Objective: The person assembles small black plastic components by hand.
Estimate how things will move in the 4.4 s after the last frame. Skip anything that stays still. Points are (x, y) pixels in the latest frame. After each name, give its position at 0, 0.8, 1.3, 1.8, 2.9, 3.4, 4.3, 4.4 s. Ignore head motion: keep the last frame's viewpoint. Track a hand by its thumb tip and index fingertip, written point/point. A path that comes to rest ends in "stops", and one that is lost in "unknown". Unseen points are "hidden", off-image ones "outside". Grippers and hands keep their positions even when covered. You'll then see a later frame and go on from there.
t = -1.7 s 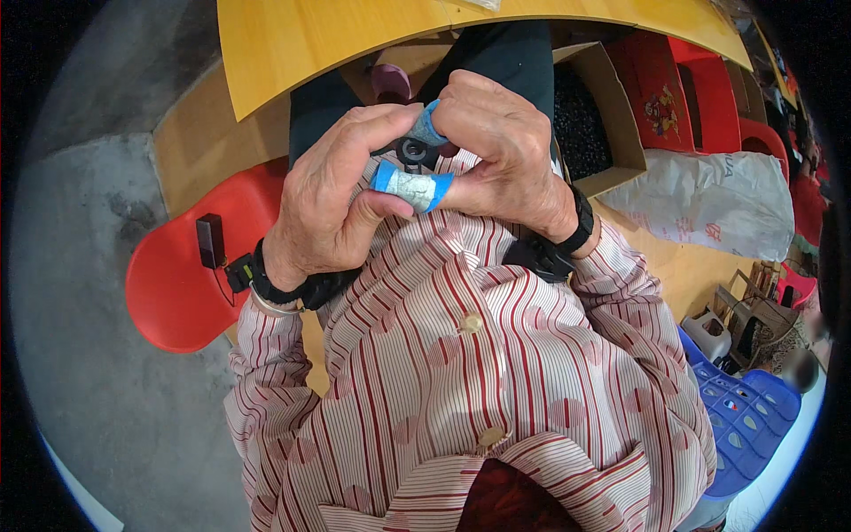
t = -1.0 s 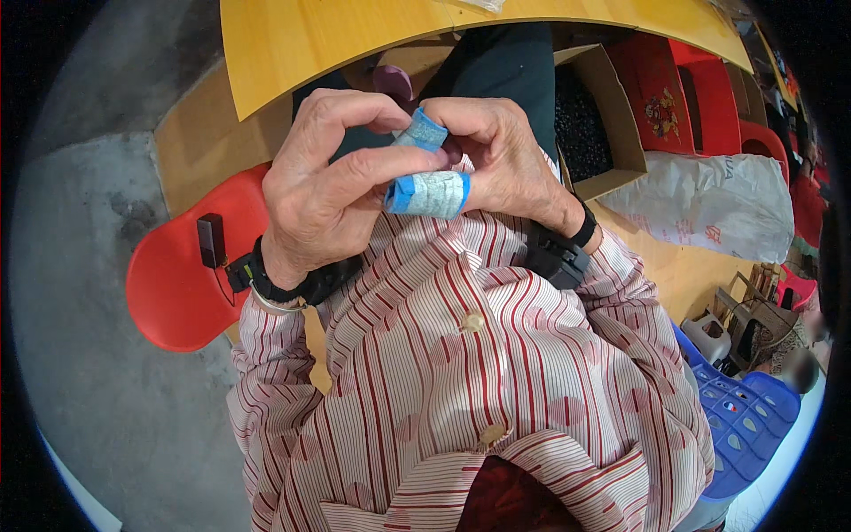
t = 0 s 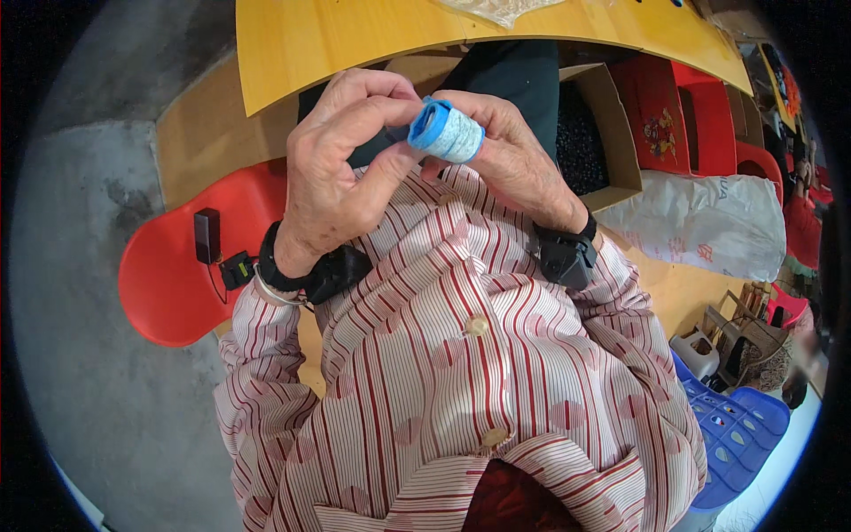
small black plastic component: hidden (435, 127) (435, 150) (427, 147) (425, 134) (420, 143) stops
left hand: (412, 148)/(417, 116) (423, 144)/(436, 129) (432, 161)/(436, 152) (423, 167)/(434, 132) (410, 130)/(423, 114) (408, 145)/(414, 126) stops
right hand: (427, 136)/(412, 140) (464, 146)/(450, 107) (475, 146)/(443, 119) (479, 137)/(460, 120) (455, 148)/(475, 124) (450, 152)/(457, 123) (451, 152)/(455, 130) (443, 154)/(449, 131)

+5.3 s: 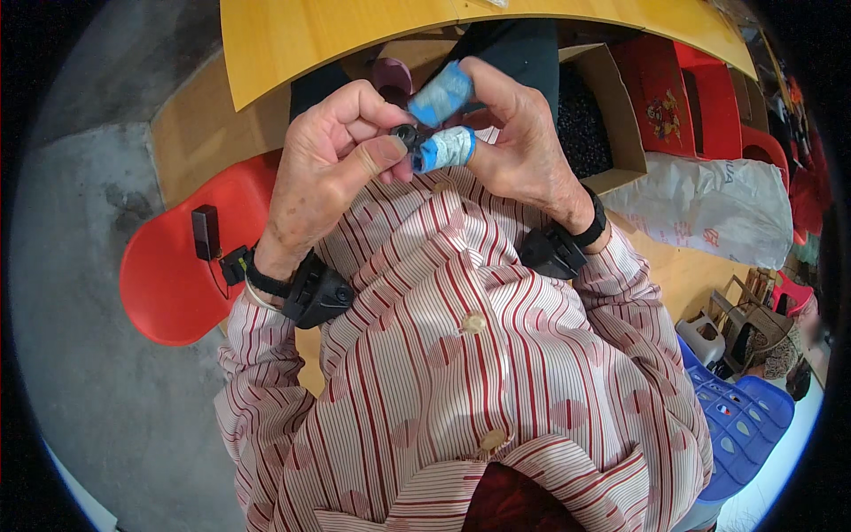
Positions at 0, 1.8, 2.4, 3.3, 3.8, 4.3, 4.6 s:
small black plastic component: (407, 137) (419, 156) (415, 154) (409, 180) (410, 178) hidden hidden
left hand: (396, 141)/(400, 126) (405, 160)/(423, 137) (399, 148)/(386, 90) (413, 192)/(423, 140) (413, 190)/(419, 148) stops
right hand: (439, 138)/(432, 104) (416, 177)/(413, 116) (422, 188)/(400, 126) (421, 214)/(400, 176) (427, 213)/(435, 169) (430, 208)/(428, 167) (431, 220)/(420, 175)

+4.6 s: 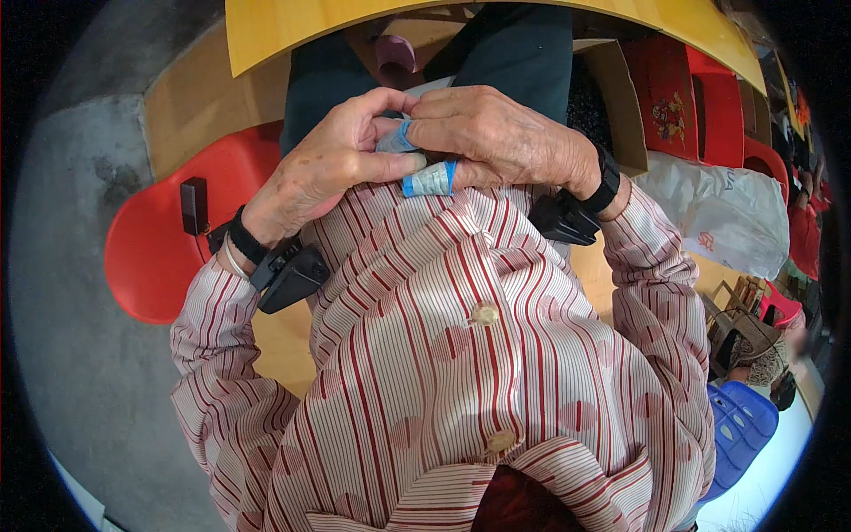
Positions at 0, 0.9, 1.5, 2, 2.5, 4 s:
left hand: (419, 163)/(424, 115) (418, 160)/(422, 107) (442, 202)/(428, 111) (447, 208)/(444, 89) (452, 216)/(453, 95) (415, 154)/(415, 88)
right hand: (438, 196)/(429, 147) (428, 187)/(422, 143) (434, 186)/(441, 144) (429, 201)/(450, 145) (425, 201)/(451, 147) (428, 188)/(421, 140)

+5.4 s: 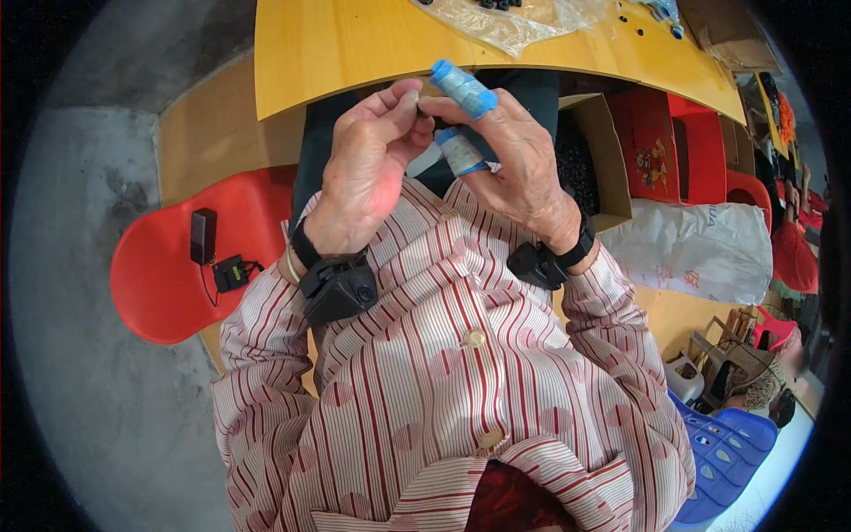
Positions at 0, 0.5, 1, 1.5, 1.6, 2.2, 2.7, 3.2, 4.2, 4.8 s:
small black plastic component: (422, 109) (428, 121) (447, 118) (457, 129) (455, 142) (449, 153) (453, 151) (449, 158) (440, 166) (444, 163)
left hand: (410, 99)/(419, 88) (417, 112)/(434, 107) (431, 111)/(441, 106) (431, 122)/(453, 126) (436, 125)/(455, 131) (438, 140)/(446, 145) (421, 140)/(445, 148) (420, 153)/(454, 156) (417, 156)/(455, 154) (428, 163)/(441, 154)
right hand: (458, 147)/(442, 94) (453, 151)/(448, 73) (450, 142)/(454, 78) (456, 151)/(475, 75) (452, 159)/(467, 80) (458, 168)/(448, 116) (453, 168)/(456, 102) (445, 178)/(453, 119) (440, 181)/(460, 139) (448, 186)/(459, 144)

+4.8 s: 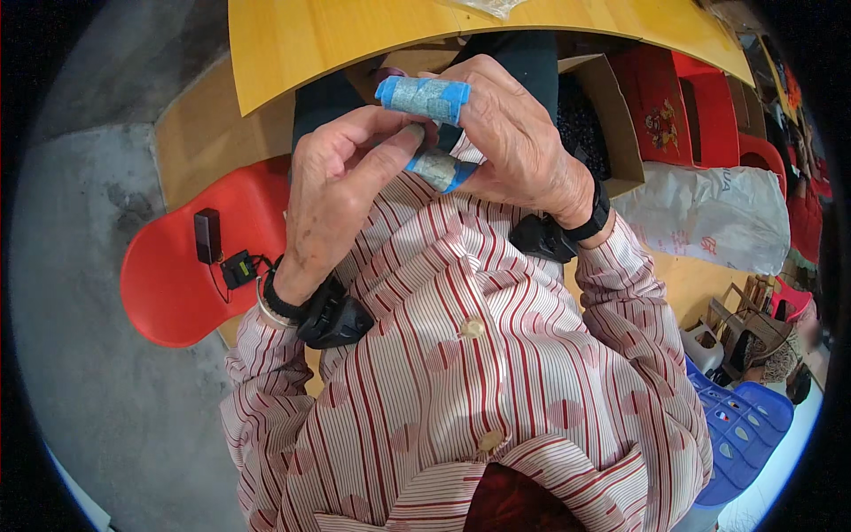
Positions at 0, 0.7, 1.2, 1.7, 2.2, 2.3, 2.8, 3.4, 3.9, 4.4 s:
small black plastic component: (425, 136) (425, 135) (424, 142) (439, 143) (433, 148) (432, 149) (431, 157) (429, 164) (424, 142) (420, 128)
left hand: (407, 138)/(423, 126) (403, 128)/(438, 115) (402, 135)/(432, 123) (423, 155)/(441, 147) (424, 167)/(427, 147) (424, 169)/(429, 142) (422, 176)/(434, 149) (417, 170)/(434, 142) (410, 150)/(416, 147) (401, 140)/(416, 129)
right hand: (436, 161)/(437, 113) (430, 157)/(438, 113) (438, 159)/(423, 98) (457, 142)/(432, 101) (478, 143)/(447, 111) (482, 144)/(445, 109) (494, 153)/(445, 111) (486, 154)/(442, 127) (471, 142)/(441, 111) (447, 150)/(437, 103)

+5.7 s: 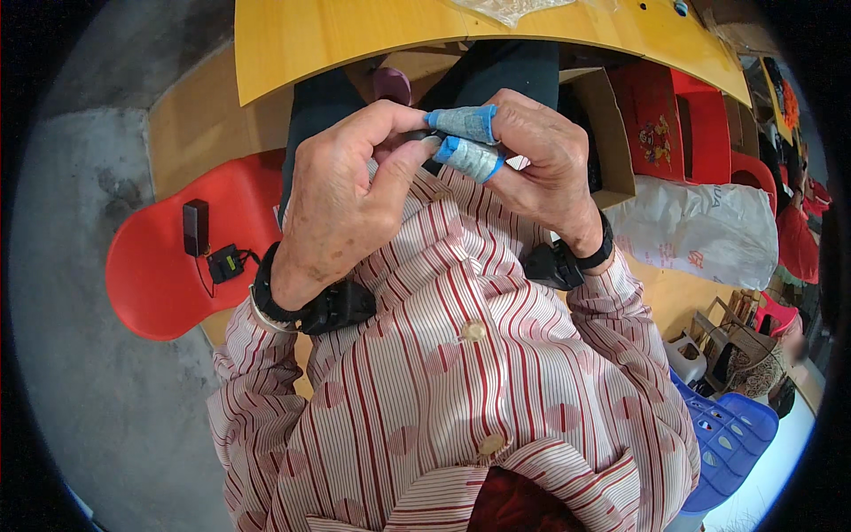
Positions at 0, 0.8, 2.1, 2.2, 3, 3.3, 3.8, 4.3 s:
small black plastic component: (428, 136) (434, 132) (436, 133) (437, 133) (432, 137) (428, 142) (420, 144) (405, 142)
left hand: (418, 146)/(422, 133) (419, 148)/(425, 125) (409, 146)/(423, 116) (410, 147)/(424, 115) (406, 145)/(420, 120) (405, 154)/(419, 127) (404, 157)/(405, 131) (395, 151)/(395, 128)
right hand: (455, 161)/(458, 132) (456, 142)/(450, 112) (460, 139)/(448, 112) (460, 136)/(450, 107) (455, 148)/(447, 119) (454, 156)/(445, 125) (450, 166)/(450, 132) (442, 169)/(460, 141)

